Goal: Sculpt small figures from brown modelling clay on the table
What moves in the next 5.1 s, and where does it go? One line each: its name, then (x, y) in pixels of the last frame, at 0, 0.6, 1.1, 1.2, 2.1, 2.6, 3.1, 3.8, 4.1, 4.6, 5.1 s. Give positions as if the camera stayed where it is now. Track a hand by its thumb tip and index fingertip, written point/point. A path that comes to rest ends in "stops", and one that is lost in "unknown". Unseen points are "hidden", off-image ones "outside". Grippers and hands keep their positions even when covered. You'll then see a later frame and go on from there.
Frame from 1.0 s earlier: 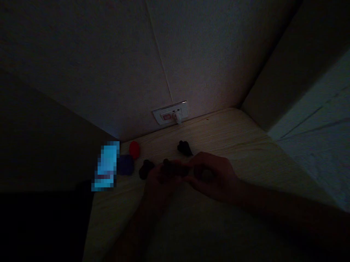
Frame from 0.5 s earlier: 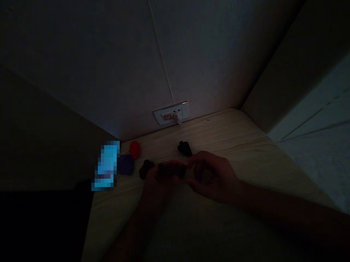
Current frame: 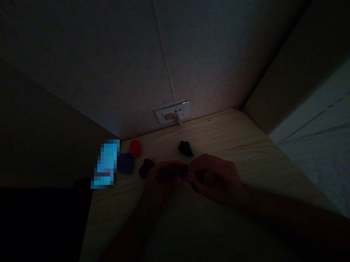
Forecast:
brown clay animal figure: (173, 172) (173, 172) (168, 163) (162, 161) (161, 160) (171, 164) stops
left hand: (184, 178)/(176, 163) (185, 177)/(179, 164) (172, 169)/(169, 160) (166, 167)/(163, 159) (163, 166)/(165, 156) (172, 171)/(175, 160) stops
right hand: (187, 178)/(190, 175) (188, 179)/(188, 178) (193, 167)/(193, 167) (195, 159)/(194, 159) (189, 160)/(186, 157) (186, 156)/(189, 155) (188, 154)/(186, 151) (186, 159)/(186, 161) (185, 162)/(184, 157) (184, 168)/(186, 160) (185, 166)/(188, 160)

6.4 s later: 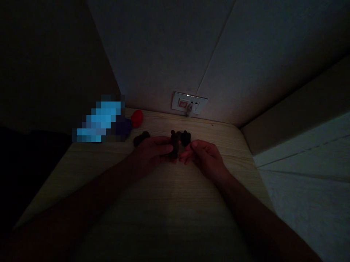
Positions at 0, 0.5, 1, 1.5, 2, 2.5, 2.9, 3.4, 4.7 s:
right hand: (192, 142)/(185, 151) (193, 141)/(186, 149) (190, 144)/(185, 145) (189, 143)/(183, 145) (191, 143)/(184, 145) (187, 147)/(182, 148) (184, 150)/(183, 150) (182, 156)/(184, 150) (189, 146)/(187, 159)

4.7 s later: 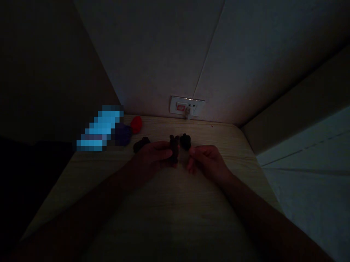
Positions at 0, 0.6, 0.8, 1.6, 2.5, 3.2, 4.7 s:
right hand: (189, 149)/(188, 163) (187, 150)/(185, 155) (184, 155)/(183, 148) (181, 162)/(186, 159) (185, 150)/(180, 149) (184, 155)/(183, 150) (190, 147)/(185, 153)

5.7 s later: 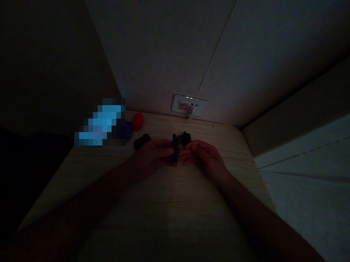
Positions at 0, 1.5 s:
right hand: (191, 145)/(186, 149) (184, 154)/(185, 152)

